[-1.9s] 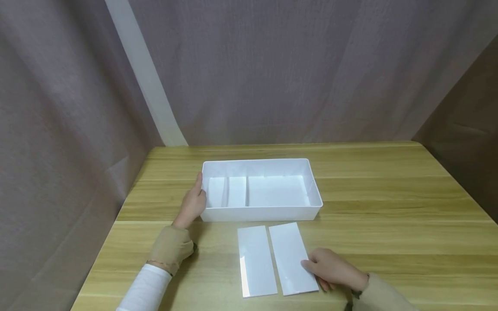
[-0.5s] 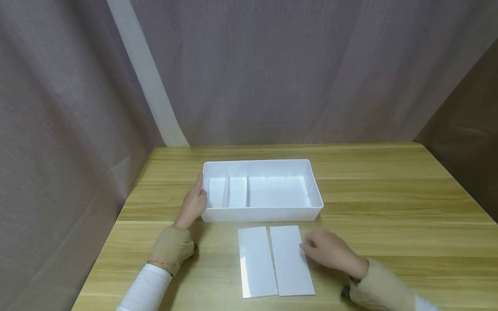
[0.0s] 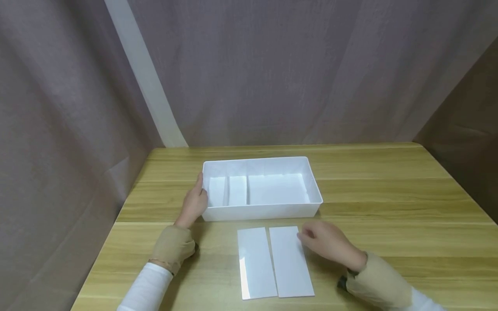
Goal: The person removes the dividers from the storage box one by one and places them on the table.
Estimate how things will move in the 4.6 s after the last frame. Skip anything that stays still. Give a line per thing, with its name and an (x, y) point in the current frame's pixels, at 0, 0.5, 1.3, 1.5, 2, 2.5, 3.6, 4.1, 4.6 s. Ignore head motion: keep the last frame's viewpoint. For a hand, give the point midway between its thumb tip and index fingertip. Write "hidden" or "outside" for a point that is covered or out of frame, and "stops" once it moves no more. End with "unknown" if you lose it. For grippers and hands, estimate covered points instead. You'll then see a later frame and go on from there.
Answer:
right hand: (311, 236) (305, 224) (292, 199) (289, 198) (283, 197) (275, 195) (266, 190) (261, 190) (257, 192)

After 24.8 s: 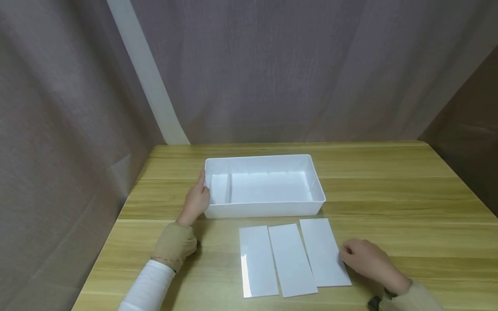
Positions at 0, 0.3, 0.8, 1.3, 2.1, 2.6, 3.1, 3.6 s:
right hand: (353, 256) (346, 248) (338, 239) (332, 228) (323, 219) (319, 215) (309, 213) (304, 211)

